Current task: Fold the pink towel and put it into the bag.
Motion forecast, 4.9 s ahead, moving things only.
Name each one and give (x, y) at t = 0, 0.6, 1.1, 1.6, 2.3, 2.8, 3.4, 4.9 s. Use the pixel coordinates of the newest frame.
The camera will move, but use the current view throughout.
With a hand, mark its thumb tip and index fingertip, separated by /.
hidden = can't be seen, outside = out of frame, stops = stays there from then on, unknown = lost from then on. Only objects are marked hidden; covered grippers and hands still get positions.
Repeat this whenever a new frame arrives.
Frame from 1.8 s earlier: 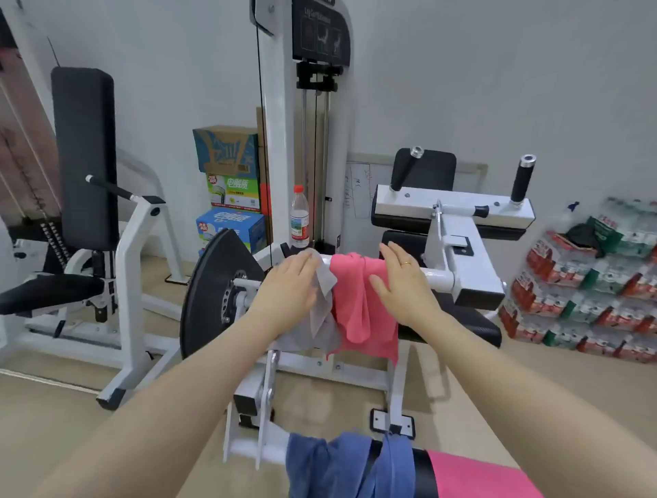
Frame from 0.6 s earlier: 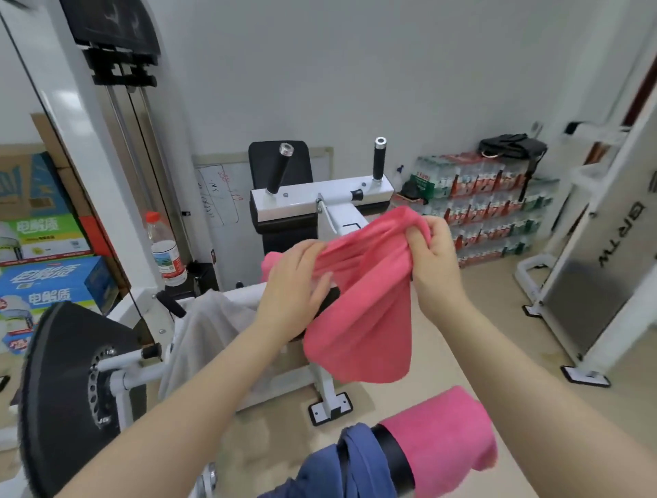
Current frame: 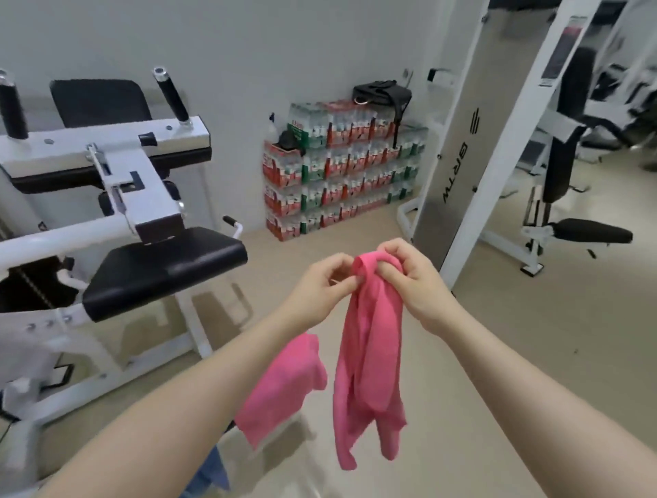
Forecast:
pink towel: (371, 349) (396, 240) (420, 181) (406, 150) (365, 114) (340, 106) (327, 113) (335, 111)
left hand: (360, 278)/(366, 276) (432, 186)/(431, 190) (410, 165)/(412, 168) (382, 126)/(386, 129) (337, 92)/(341, 95) (317, 87)/(315, 92) (298, 95)/(295, 98) (326, 98)/(319, 100)
right hand: (371, 263)/(371, 263) (425, 200)/(423, 191) (433, 131)/(427, 131) (429, 127)/(423, 128) (390, 101)/(386, 102) (360, 85)/(359, 90) (337, 92)/(340, 96) (327, 94)/(325, 96)

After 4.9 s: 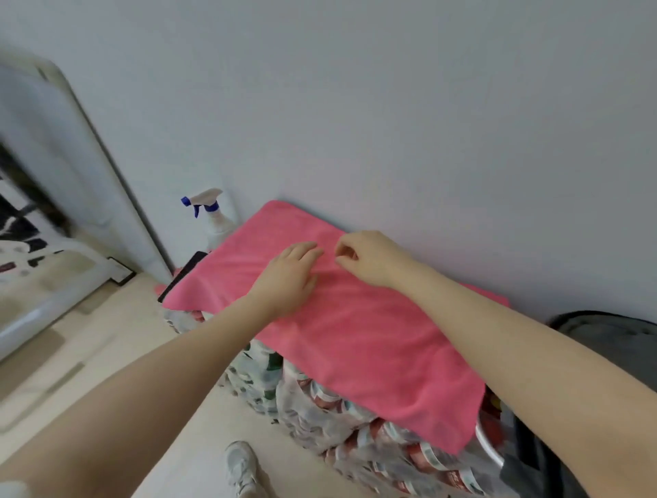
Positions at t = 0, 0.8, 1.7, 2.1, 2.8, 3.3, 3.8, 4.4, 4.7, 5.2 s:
pink towel: (344, 323) (283, 294) (268, 267) (278, 265) (270, 263) (253, 249) (341, 313) (360, 315) (367, 334) (351, 325)
left hand: (319, 270)/(319, 249) (209, 256)/(213, 273) (192, 210)/(176, 219) (190, 215)/(172, 212) (162, 216)/(144, 222) (157, 178)/(139, 185) (348, 268)/(333, 269) (433, 351)/(409, 357) (392, 252)/(402, 250) (373, 249)/(370, 245)
right hand: (336, 256)/(337, 257) (234, 213)/(231, 219) (216, 231)/(220, 222) (226, 213)/(229, 214) (247, 169)/(241, 166) (229, 131)/(225, 132) (386, 167)/(387, 184) (465, 286)/(469, 287) (460, 293)/(460, 310) (438, 302)/(436, 300)

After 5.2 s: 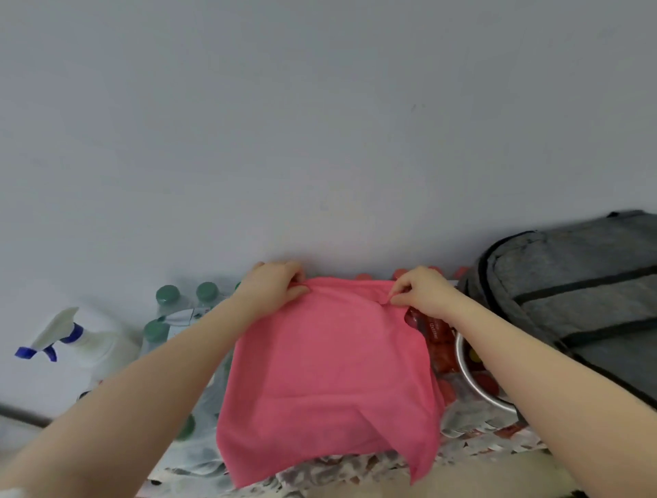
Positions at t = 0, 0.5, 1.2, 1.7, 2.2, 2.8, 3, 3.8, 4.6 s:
pink towel: (328, 370) (338, 359) (360, 489) (310, 474) (292, 372) (276, 370) (288, 370) (291, 389) (291, 417)
left hand: (308, 282)/(301, 280) (267, 271)/(252, 278) (191, 360)/(175, 395) (160, 382)/(154, 338) (180, 283)/(190, 277) (231, 333)/(233, 292) (209, 343)/(192, 314) (199, 465)/(200, 464) (188, 490)/(182, 496)
right hand: (390, 299)/(386, 297) (412, 256)/(410, 256) (580, 420)/(555, 379) (408, 333)/(403, 313) (365, 261)/(364, 269) (295, 326)/(308, 289) (368, 335)/(381, 303) (410, 421)/(406, 425) (415, 434)/(418, 433)

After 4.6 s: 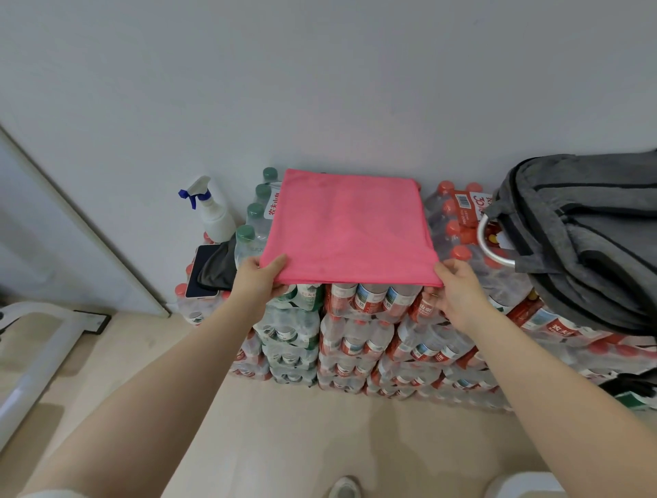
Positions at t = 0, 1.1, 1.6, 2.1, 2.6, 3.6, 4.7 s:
pink towel: (351, 230) (359, 212) (358, 218) (358, 211) (359, 213) (370, 208) (350, 207)
left hand: (286, 254)/(280, 262) (289, 180)/(292, 186) (297, 175)/(294, 181) (336, 196)/(336, 182) (335, 190)/(318, 171) (367, 192)/(366, 171) (325, 184)/(319, 175)
right hand: (433, 262)/(435, 263) (436, 190)/(428, 187) (421, 183)/(417, 189) (333, 197)/(337, 176) (402, 202)/(426, 188) (391, 181)/(393, 180) (359, 187)/(369, 173)

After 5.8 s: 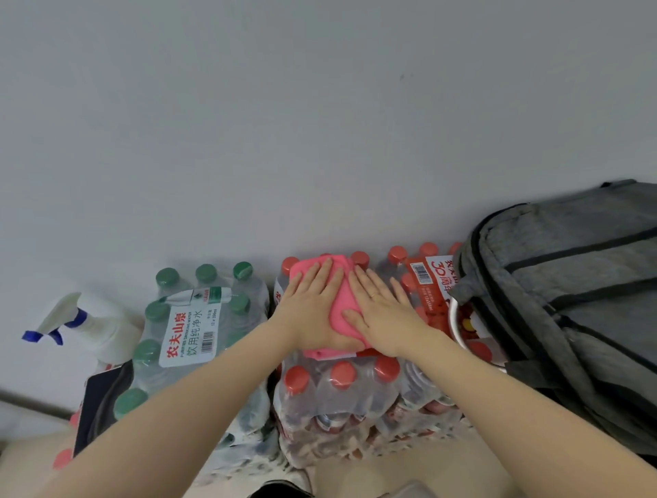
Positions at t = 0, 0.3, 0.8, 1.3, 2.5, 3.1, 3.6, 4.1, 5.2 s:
pink towel: (331, 305) (336, 317) (336, 317) (336, 317) (336, 317) (336, 317) (335, 303) (467, 266) (551, 267)
gray backpack: (570, 298) (570, 298) (570, 298) outside outside outside outside outside outside
left hand: (369, 346)/(341, 263) (417, 313)/(409, 254) (508, 299)/(560, 272) (602, 241)/(597, 241) (628, 301)/(634, 246) (560, 241)/(565, 231) (336, 294)/(288, 280) (472, 241)/(466, 219) (649, 342)/(636, 275)
right hand: (344, 306)/(350, 267) (405, 283)/(401, 247) (549, 399)/(575, 348) outside outside (591, 280)/(613, 251) (411, 305)/(407, 281) (560, 276)/(566, 233) outside/(656, 196)

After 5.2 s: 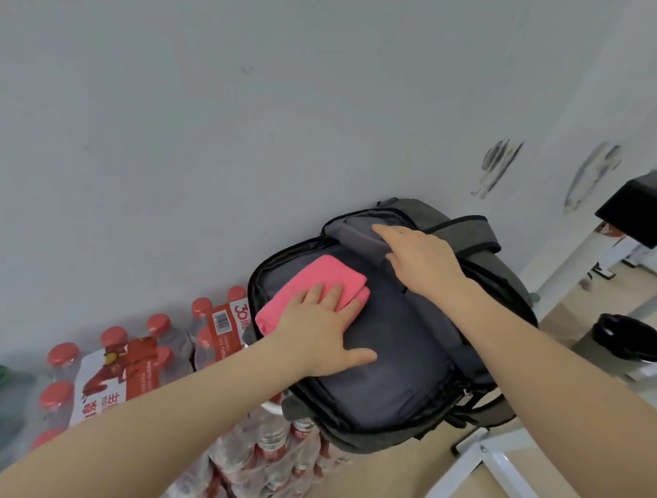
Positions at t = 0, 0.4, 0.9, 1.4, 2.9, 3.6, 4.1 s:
pink towel: (313, 293) (334, 278) (328, 279) (319, 273) hidden hidden hidden
left hand: (374, 346)/(369, 287) (357, 301)/(375, 279) (319, 315)/(331, 278) (312, 302)/(312, 286) unknown
right hand: (393, 252)/(374, 217) (389, 247)/(376, 217) (367, 259)/(368, 225) (343, 266)/(345, 235) unknown

